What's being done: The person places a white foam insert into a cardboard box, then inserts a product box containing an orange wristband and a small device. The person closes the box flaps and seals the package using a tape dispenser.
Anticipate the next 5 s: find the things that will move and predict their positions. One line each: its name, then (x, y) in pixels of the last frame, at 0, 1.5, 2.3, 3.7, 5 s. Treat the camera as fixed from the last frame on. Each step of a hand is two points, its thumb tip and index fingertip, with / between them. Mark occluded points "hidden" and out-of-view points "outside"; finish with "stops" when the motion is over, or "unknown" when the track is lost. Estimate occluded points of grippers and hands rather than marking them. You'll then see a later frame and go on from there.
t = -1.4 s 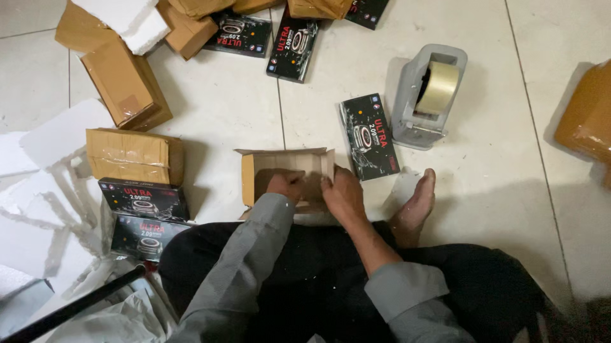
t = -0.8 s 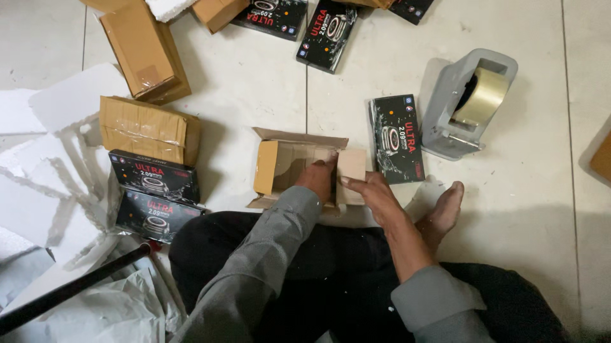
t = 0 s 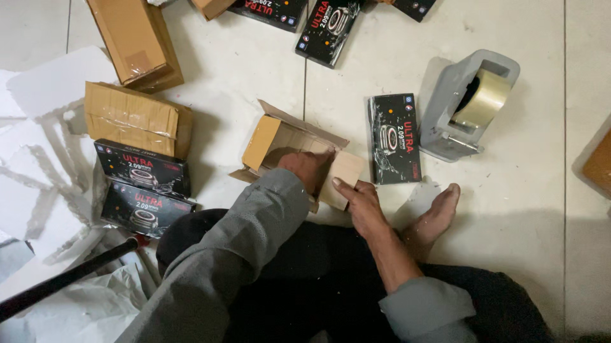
open cardboard box: (291, 155) (290, 164) (303, 170) (331, 164) (323, 170)
left hand: (310, 204)/(328, 154) (319, 191)/(323, 176) (337, 220)/(347, 174) (344, 216)/(350, 181) (97, 201)/(115, 198)
right hand: (336, 182)/(330, 179) (343, 176)/(337, 174) (351, 192)/(355, 188) (370, 185)/(378, 179) (372, 167)/(376, 164)

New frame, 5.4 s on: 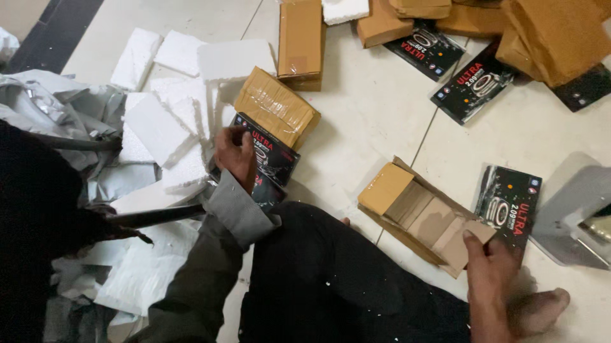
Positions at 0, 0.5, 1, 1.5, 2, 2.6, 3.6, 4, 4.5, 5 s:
open cardboard box: (420, 214) (423, 214) (425, 208) (400, 198) (416, 220) (403, 207) (423, 224) (426, 216) (439, 231) (423, 218)
white foam insert: (236, 60) (242, 57) (251, 34) (496, 236) (466, 241) (474, 231) (444, 229) (446, 222) (450, 225) (442, 225)
left hand: (246, 133)/(241, 130) (209, 61)/(221, 69) (208, 25)/(200, 24) (431, 236)/(421, 231) (396, 202)/(380, 170) (384, 197)/(384, 198) (392, 206)/(388, 207) (387, 209)/(382, 205) (427, 227)/(459, 202) (426, 252)/(467, 205)
right hand: (467, 235)/(473, 230) (469, 240)/(478, 242) (502, 228)/(516, 225) (512, 270)/(517, 255) (482, 279)/(503, 269) (490, 249)/(509, 245) (457, 246)/(484, 253) (461, 238)/(487, 242) (446, 233)/(470, 237) (488, 236)/(499, 231)

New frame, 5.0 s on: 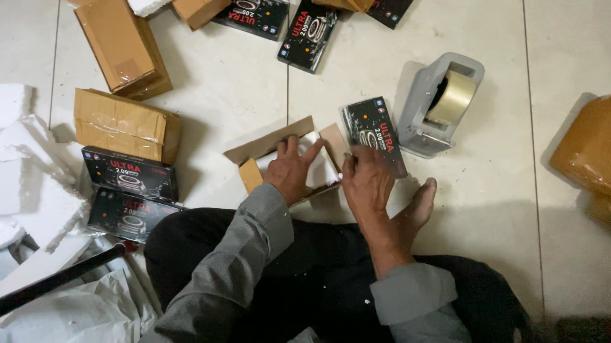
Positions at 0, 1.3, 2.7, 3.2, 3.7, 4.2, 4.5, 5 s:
open cardboard box: (291, 166) (291, 167) (316, 159) (308, 177) (309, 173) (315, 167) (283, 150) (252, 129)
white foam insert: (313, 164) (322, 164) (254, 128) stops
black ULTRA smartwatch box (lid): (374, 133) (374, 133) (402, 147) (303, 129) (295, 131) (308, 164) (327, 155) (370, 119)
left hand: (312, 193)/(323, 138) (316, 182)/(323, 150) (288, 162)/(260, 132) (271, 147)/(266, 155) (274, 149)/(268, 156) (278, 147)/(270, 156) (239, 148)/(241, 143) (213, 113)/(189, 93)
right hand: (347, 156)/(354, 148) (341, 171)/(348, 175) (387, 203)/(400, 148) (310, 183)/(330, 127) (319, 180)/(329, 122) (333, 203)/(336, 149) (350, 191)/(343, 154) (422, 143)/(362, 132)

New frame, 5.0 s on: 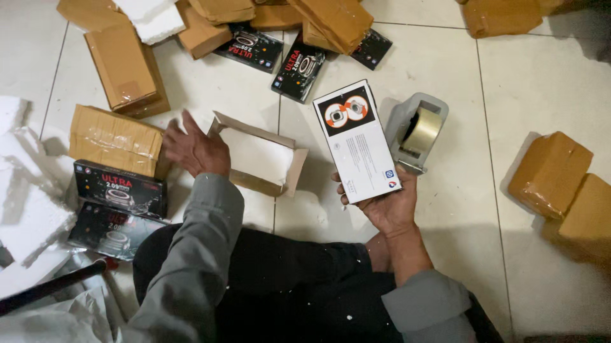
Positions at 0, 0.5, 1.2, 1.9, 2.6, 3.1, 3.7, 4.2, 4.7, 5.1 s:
black ULTRA smartwatch box (lid): (357, 142) (325, 156) (334, 147) (330, 144) (332, 101) (358, 115) (335, 151) stops
white tray with watch and orange wristband: (357, 142) (325, 163) (337, 159) (338, 162) (391, 143) (394, 145) (397, 135) (370, 130) (361, 163) (363, 131)
left hand: (212, 131)/(192, 112) (307, 159)/(308, 155) (313, 152)/(322, 153) (334, 164)/(324, 150) (303, 163)/(307, 133) (320, 157)/(328, 128) (338, 148)/(353, 146) (323, 135)/(338, 139) (322, 135)/(334, 144) (334, 140)/(342, 130)
right hand: (400, 163)/(350, 153) (352, 166)/(341, 165) (364, 158)/(355, 152) (340, 176)/(341, 147) (400, 144)/(390, 135) (411, 144)/(401, 132) (403, 140)/(395, 130) (304, 203)/(329, 148) (387, 151)/(403, 146) (378, 153)/(378, 145)

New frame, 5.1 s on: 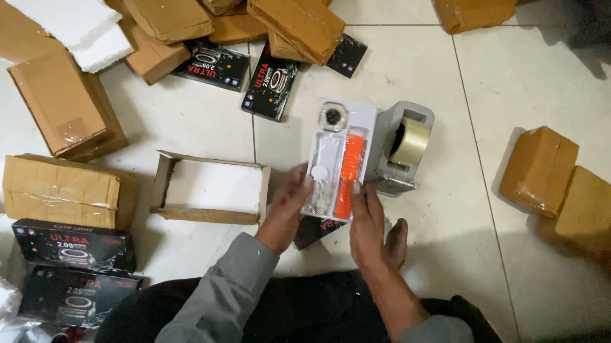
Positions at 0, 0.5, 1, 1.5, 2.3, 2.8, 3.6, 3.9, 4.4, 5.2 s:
black ULTRA smartwatch box (lid): (317, 230) (317, 230) (317, 230) (317, 230) (317, 230) (317, 230) (317, 230) (317, 230) (352, 196) (317, 142)
white tray with watch and orange wristband: (339, 160) (350, 170) (326, 174) (337, 182) (319, 165) (327, 172) (338, 185) (341, 173) (430, 149) (352, 185)
left hand: (309, 177)/(316, 160) (300, 163)/(310, 156) (269, 162)/(300, 165) (280, 185)/(288, 159) (264, 161)/(285, 158) (264, 167)/(295, 164) (301, 173)/(312, 178) (297, 185)/(293, 163) (315, 232)/(319, 177) (283, 172)/(277, 126)
right hand: (358, 184)/(356, 171) (381, 174)/(381, 166) (329, 194)/(376, 153) (318, 203)/(355, 153) (291, 225)/(328, 175) (349, 189)/(352, 177) (393, 172)/(393, 169) (369, 185)/(373, 175) (446, 168)/(452, 153) (376, 194)/(372, 183)

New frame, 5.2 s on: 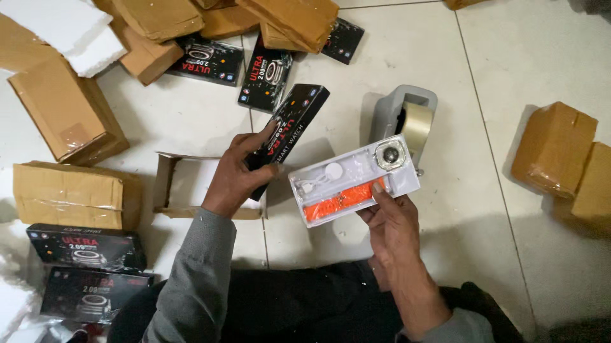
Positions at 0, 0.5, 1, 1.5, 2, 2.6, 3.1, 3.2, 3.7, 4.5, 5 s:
open cardboard box: (196, 186) (196, 186) (196, 186) (196, 186) (216, 188) (311, 163) (306, 186) (306, 190) (313, 198) (320, 201) (323, 204)
black ULTRA smartwatch box (lid): (284, 136) (353, 172) (369, 170) (350, 182) (412, 147) (422, 186) (400, 202) (379, 204) (322, 205) (329, 208) (327, 207)
white tray with watch and orange wristband: (354, 180) (346, 207) (400, 179) hidden hidden hidden hidden hidden hidden hidden hidden
left hand: (281, 170)/(274, 125) (318, 218)/(330, 164) (331, 227)/(342, 161) (326, 214)/(350, 168) (278, 208)/(264, 190) (324, 245)/(330, 182) (328, 228)/(338, 223) (332, 229)/(335, 226) (299, 201)/(289, 188) (270, 191)/(261, 208) (272, 191)/(266, 204)
right hand: (378, 189)/(375, 178) (361, 192)/(355, 183) (400, 182)/(354, 160) (379, 181)/(371, 176) (431, 171)/(429, 162) (428, 181)/(424, 172) (396, 192)/(401, 182) (373, 194)/(381, 178) (338, 196)/(352, 190) (310, 229)/(345, 178) (323, 232)/(327, 175)

